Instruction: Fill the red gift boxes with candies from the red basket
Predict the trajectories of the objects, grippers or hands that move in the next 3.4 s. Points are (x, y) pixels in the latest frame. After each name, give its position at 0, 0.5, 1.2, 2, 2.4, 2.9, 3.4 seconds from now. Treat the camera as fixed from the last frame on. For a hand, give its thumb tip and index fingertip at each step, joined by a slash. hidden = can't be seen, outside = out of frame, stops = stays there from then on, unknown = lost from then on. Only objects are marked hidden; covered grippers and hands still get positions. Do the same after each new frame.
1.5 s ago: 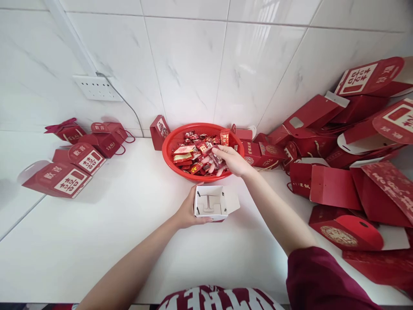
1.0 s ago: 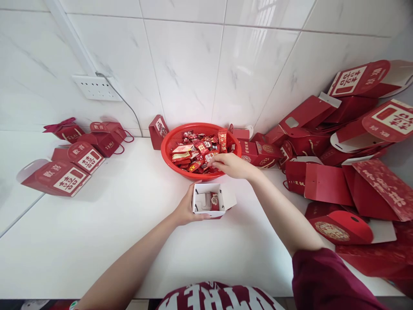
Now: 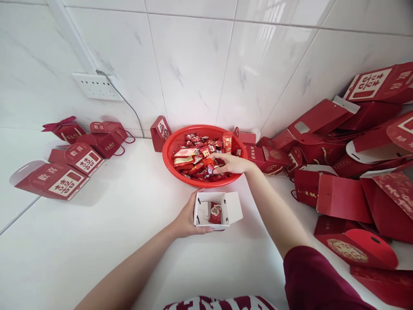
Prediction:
orange-red candy with gold lettering: hidden (223, 151) (226, 160) (210, 221) stops
small red and black candy: hidden hidden hidden (216, 165) (219, 163) (210, 208) (209, 210)
left hand: (212, 232)/(206, 190) (212, 232)/(206, 191) (213, 232)/(206, 190) (213, 243)/(206, 193) (212, 232)/(206, 191) (210, 238)/(205, 188) (186, 215)/(193, 203)
right hand: (214, 173)/(208, 164) (216, 155)/(214, 158) (218, 154)/(213, 163) (216, 169)/(218, 173) (215, 170)/(213, 164) (221, 186)/(214, 182) (248, 210)/(244, 202)

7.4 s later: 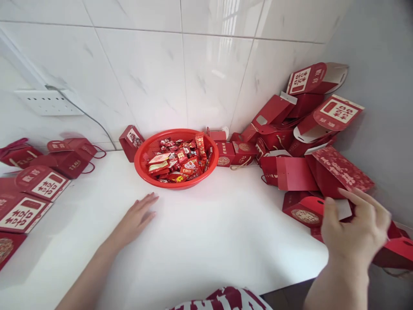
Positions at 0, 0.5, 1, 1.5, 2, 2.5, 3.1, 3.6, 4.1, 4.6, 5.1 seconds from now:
red gift box with double-happiness label: (328, 120) (328, 120) (330, 118) (271, 133) (195, 223) (190, 219) (195, 226) (196, 230) (195, 228) (192, 213) (186, 209)
red gift box with rounded flap: (395, 251) (400, 240) (404, 256) (404, 256) (404, 256) hidden hidden hidden hidden hidden hidden
left hand: (153, 213)/(157, 199) (159, 211)/(163, 196) (158, 211)/(162, 196) (159, 212)/(162, 201) (192, 216)/(197, 210) (170, 211)/(174, 199) (180, 254)/(185, 207) (198, 248)/(189, 207) (194, 260)/(182, 202) (193, 239)/(178, 189) (188, 233)/(175, 189)
right hand: (326, 198)/(343, 187) (345, 219)/(390, 222) (305, 133)/(313, 134) (307, 140)/(299, 128) (205, 208)/(189, 200) (216, 217)/(193, 201) (214, 231)/(196, 203) (207, 258)/(198, 198) (203, 256)/(200, 200) (196, 237)/(202, 186) (191, 158)/(187, 164)

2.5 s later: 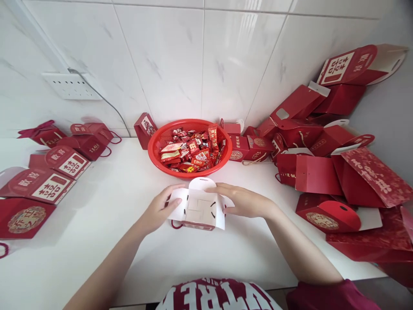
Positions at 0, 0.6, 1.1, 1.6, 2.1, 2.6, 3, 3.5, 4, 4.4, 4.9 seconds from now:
red gift box with double-happiness label: (201, 208) (205, 215) (206, 219) (206, 217) (203, 202) (197, 198) (193, 197) stops
small red candy packet: hidden hidden hidden hidden hidden hidden hidden hidden hidden (204, 139) (195, 186)
left hand: (180, 198)/(185, 187) (189, 239)/(196, 196) (206, 236)/(199, 196) (202, 246)/(193, 191) (202, 226)/(190, 178) (196, 220)/(186, 178) stops
right hand: (226, 208)/(204, 191) (222, 222)/(207, 193) (214, 246)/(208, 189) (211, 243)/(211, 191) (204, 225)/(214, 177) (204, 148)/(199, 153) (192, 178)/(182, 167) (194, 162)/(184, 154) (194, 159)/(185, 155) (202, 143)/(199, 138) (199, 163)/(192, 169)

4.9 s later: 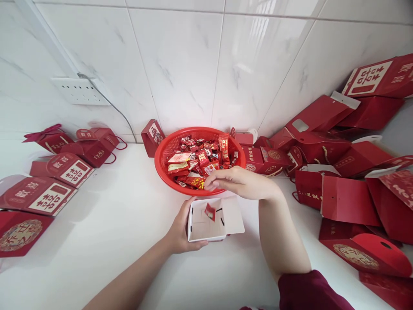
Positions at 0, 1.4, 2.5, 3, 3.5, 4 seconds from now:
small red candy packet: (210, 211) (201, 231) (201, 231) (199, 228) stops
dark red candy packet with white emblem: hidden hidden (215, 168) (209, 225) (212, 228) (212, 228)
left hand: (206, 245)/(197, 197) (207, 249)/(196, 197) (206, 246)/(195, 197) (208, 249)/(196, 197) (210, 255)/(199, 202) (210, 252)/(197, 198)
right hand: (216, 183)/(207, 189) (223, 160)/(229, 169) (220, 167)/(223, 172) (225, 160)/(221, 167) (212, 187)/(211, 181) (209, 179)/(203, 172)

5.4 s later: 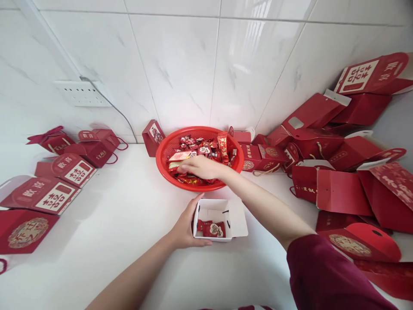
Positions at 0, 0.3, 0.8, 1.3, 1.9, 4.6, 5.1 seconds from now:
red gift box with double-happiness label: (213, 220) (211, 220) (212, 221) (212, 222) (216, 222) (217, 228) (216, 227)
long red candy packet with round emblem: hidden hidden (182, 166) (211, 203) (215, 212) hidden hidden
left hand: (211, 247)/(202, 195) (209, 248)/(201, 195) (209, 249)/(202, 196) (212, 245)/(204, 194) (185, 220)/(187, 204) (208, 246)/(208, 223) (206, 244)/(207, 222)
right hand: (187, 167)/(184, 176) (186, 163)/(172, 159) (184, 173)/(178, 169) (215, 199)/(210, 192) (247, 258)/(245, 197) unknown

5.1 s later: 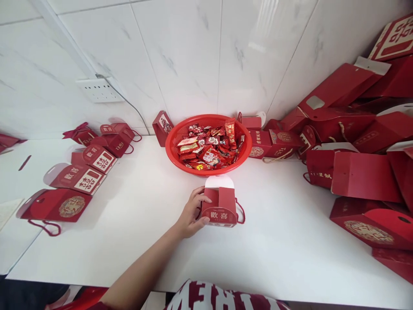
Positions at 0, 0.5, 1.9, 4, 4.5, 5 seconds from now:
red gift box with double-happiness label: (219, 206) (220, 210) (193, 226) hidden hidden hidden
left hand: (209, 219)/(211, 202) (211, 217)/(208, 186) (197, 245)/(204, 222) unknown

